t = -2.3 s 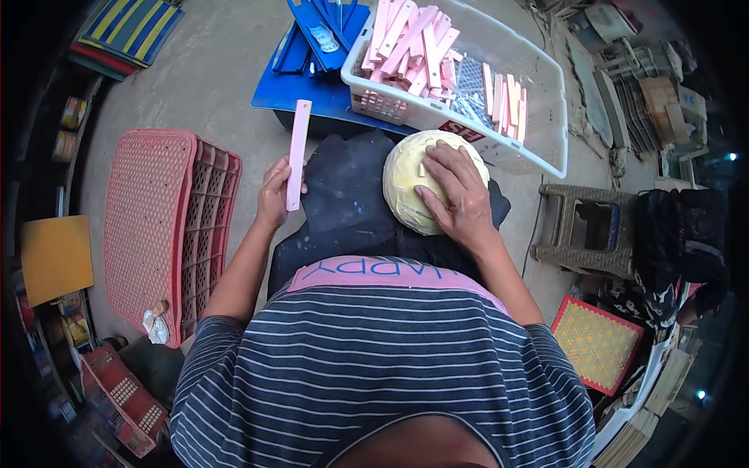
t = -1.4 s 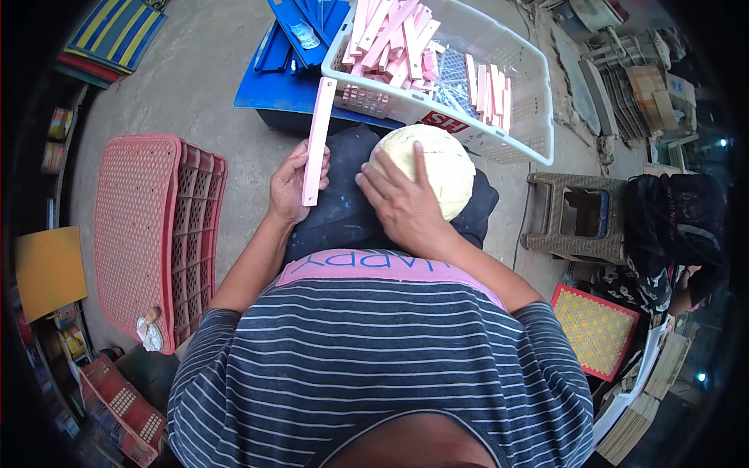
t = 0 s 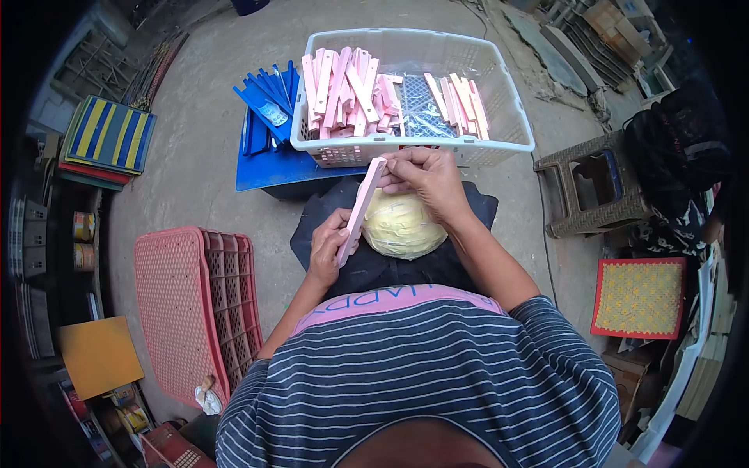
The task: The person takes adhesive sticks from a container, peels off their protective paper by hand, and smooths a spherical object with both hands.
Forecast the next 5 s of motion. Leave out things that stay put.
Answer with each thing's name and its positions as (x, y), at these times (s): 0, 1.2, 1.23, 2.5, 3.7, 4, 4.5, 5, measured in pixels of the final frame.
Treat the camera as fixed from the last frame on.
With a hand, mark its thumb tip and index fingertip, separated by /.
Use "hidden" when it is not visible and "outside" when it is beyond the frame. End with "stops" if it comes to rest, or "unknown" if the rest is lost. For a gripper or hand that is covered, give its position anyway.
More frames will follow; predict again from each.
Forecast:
pink plastic stick: (362, 211) (315, 128) (314, 124) (428, 114) stops
left hand: (345, 230)/(359, 221) (319, 146)/(334, 143) (319, 137)/(332, 134) unknown
right hand: (388, 161)/(380, 158) (476, 161)/(469, 161) (491, 164)/(483, 164) (439, 209)/(448, 178) (443, 169)/(432, 160) (450, 178)/(444, 166) (477, 162)/(479, 142) (445, 178)/(437, 174)

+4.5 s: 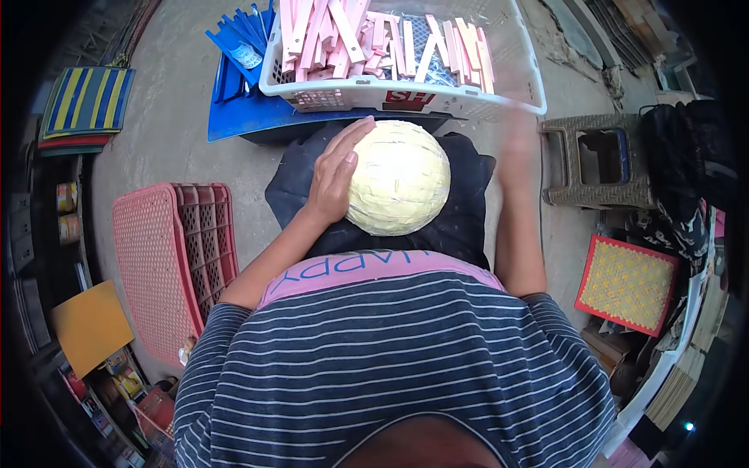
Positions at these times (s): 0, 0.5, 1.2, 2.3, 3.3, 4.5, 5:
pale yellow tape ball: (394, 178) (388, 174) (391, 182) (316, 168) (263, 148) (379, 59) (331, 143)
left hand: (354, 153)/(371, 128) (334, 138)/(359, 120) (328, 149)/(343, 123) (279, 171)/(274, 123) (209, 148)/(230, 127) (305, 102)/(265, 22) (290, 181)/(237, 114)
right hand: (480, 119)/(484, 96) (438, 133)/(430, 126) (435, 162)/(433, 145) (338, 132)/(324, 100) (290, 108)/(280, 86) (442, 66)/(384, 44) (400, 121)/(363, 117)

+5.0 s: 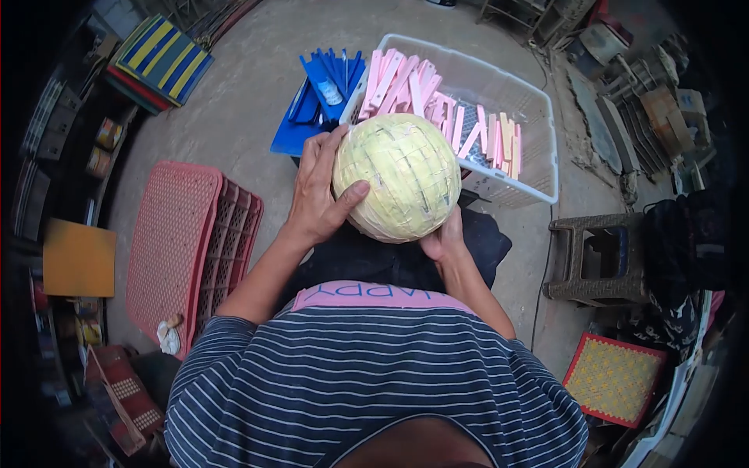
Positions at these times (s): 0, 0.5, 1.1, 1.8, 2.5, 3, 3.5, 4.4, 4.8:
pale yellow tape ball: (397, 178) (387, 205) (421, 222) (428, 218) (425, 225) (424, 211) (420, 210) (425, 224) (425, 224)
pink plastic stick with yellow tape: (482, 129) (482, 129) (482, 129) (482, 129) (482, 129) (482, 129) (475, 128) (468, 119) (431, 122)
left hand: (371, 187)/(343, 129) (358, 198)/(345, 171) (413, 210)/(383, 178) (427, 193)/(402, 177) (408, 186)/(390, 173) (458, 219)/(466, 198) (456, 215)/(463, 195) (445, 141)/(465, 151) (425, 139)/(439, 139)
right hand: (444, 182)/(416, 173) (442, 195)/(421, 193) (472, 202)/(469, 205) (418, 227)/(454, 191) (498, 149)/(499, 139) (488, 129)/(488, 128) (476, 136)/(483, 135) (467, 136)/(459, 125) (474, 165)/(470, 155)

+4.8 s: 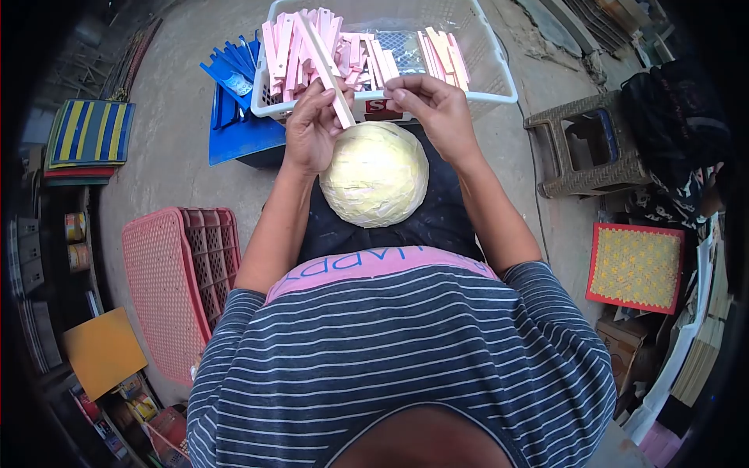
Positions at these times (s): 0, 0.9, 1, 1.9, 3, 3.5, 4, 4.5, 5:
pink plastic stick with yellow tape: (325, 69) (335, 79) (335, 78) (343, 81) (366, 130) (350, 77) (305, 103) (316, 109) (318, 114)
left hand: (326, 90)/(343, 83) (351, 103)/(355, 96) (354, 104)/(356, 97) (357, 108)/(364, 106) (347, 124)/(370, 135) (276, 72)/(335, 55) (292, 73)/(311, 90) (299, 80)/(318, 98) (305, 84)/(319, 101)
right hand: (395, 93)/(388, 84) (387, 139)/(388, 133) (389, 140)/(390, 134) (386, 147)/(386, 142) (400, 106)/(381, 80) (377, 117)/(366, 116) (363, 154)/(360, 145) (353, 161)/(350, 147) (356, 161)/(355, 151)

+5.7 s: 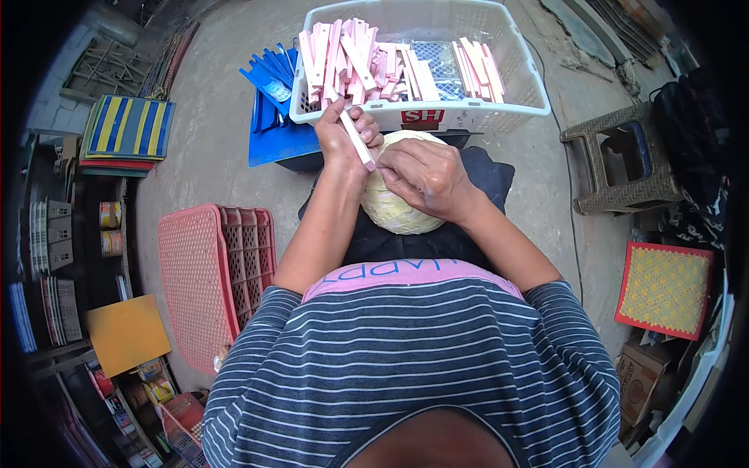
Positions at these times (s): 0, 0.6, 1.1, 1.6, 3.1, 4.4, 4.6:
pink plastic stick with yellow tape: (352, 129) (353, 129) (357, 130) (356, 128) (364, 122) (452, 47) (427, 53)
left hand: (338, 98)/(352, 114) (341, 100)/(351, 117) (347, 99)/(359, 118) (346, 98)/(359, 117) (351, 91)/(369, 109) (465, 105)/(457, 95) (443, 105)/(440, 95)
right hand: (387, 172)/(386, 162) (387, 173)/(384, 160) (385, 174)/(383, 164) (386, 174)/(389, 164) (394, 157)/(391, 156) (468, 113)/(463, 104) (501, 109)/(488, 97)

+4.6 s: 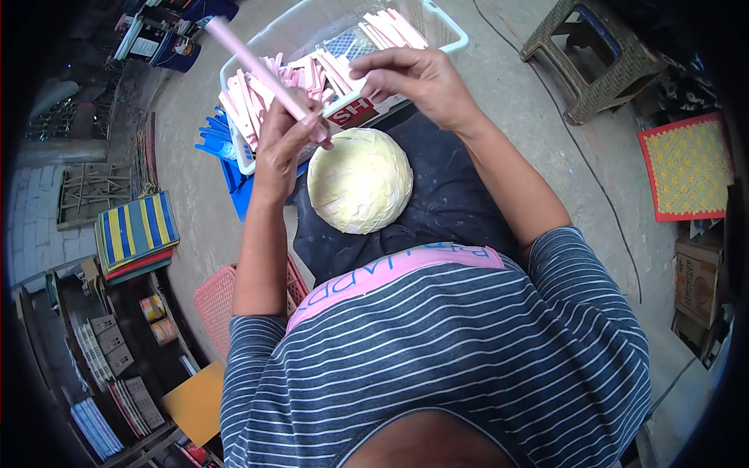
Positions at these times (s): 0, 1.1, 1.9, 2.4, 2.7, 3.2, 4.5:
pink plastic stick with yellow tape: (269, 80) (222, 130) (222, 142) (227, 143) (259, 98) (347, 84) (374, 140)
left hand: (307, 114)/(310, 102) (285, 147)/(277, 131) (285, 170)/(279, 152) (290, 174)/(283, 157) (307, 157)/(291, 130) (331, 154)/(319, 124) (334, 179)/(325, 157)
right hand: (370, 78)/(355, 74) (361, 109)/(353, 116) (357, 109)/(352, 130) (339, 122)/(336, 140) (304, 141)/(319, 151) (346, 126)/(349, 128) (389, 147)/(388, 143)

